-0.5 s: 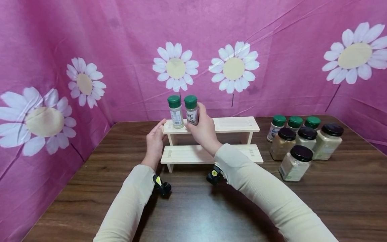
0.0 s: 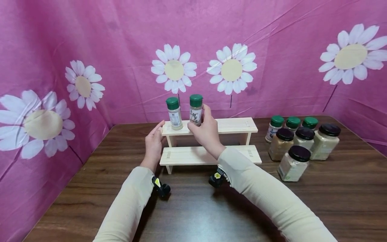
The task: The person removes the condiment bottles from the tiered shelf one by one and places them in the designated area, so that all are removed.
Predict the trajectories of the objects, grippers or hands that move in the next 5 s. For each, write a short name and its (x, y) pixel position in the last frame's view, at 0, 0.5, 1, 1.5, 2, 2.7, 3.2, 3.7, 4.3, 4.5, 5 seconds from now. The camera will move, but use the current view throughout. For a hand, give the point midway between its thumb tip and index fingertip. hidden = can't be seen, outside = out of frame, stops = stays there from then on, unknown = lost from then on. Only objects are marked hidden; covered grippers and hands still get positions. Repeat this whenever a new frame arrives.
green-capped spice shaker with black-lettered label: (196, 110) (208, 109) (225, 111) (248, 114) (282, 119) (321, 132) (336, 143) (323, 154) (315, 160) (315, 162) (315, 164)
right hand: (198, 113) (209, 114) (225, 116) (249, 118) (282, 122) (316, 137) (331, 147) (320, 157) (314, 167) (314, 167) (331, 140)

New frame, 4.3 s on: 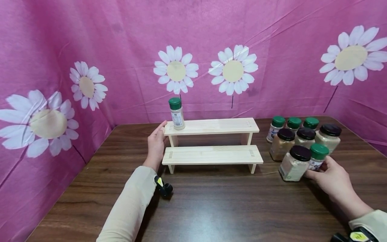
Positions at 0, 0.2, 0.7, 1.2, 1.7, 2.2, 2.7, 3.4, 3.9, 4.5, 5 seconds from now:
right hand: (315, 167) (315, 167) (332, 140) (324, 111) (292, 89) (252, 85) (223, 97) (193, 114) (181, 117) (178, 119) (185, 116)

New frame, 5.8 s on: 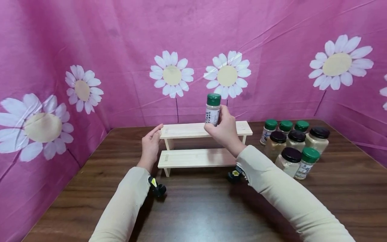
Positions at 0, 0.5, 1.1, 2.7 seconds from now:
green-capped spice shaker with blue and white label: (212, 111) (253, 110) (312, 121) (327, 160)
right hand: (214, 117) (250, 116) (305, 127) (329, 166)

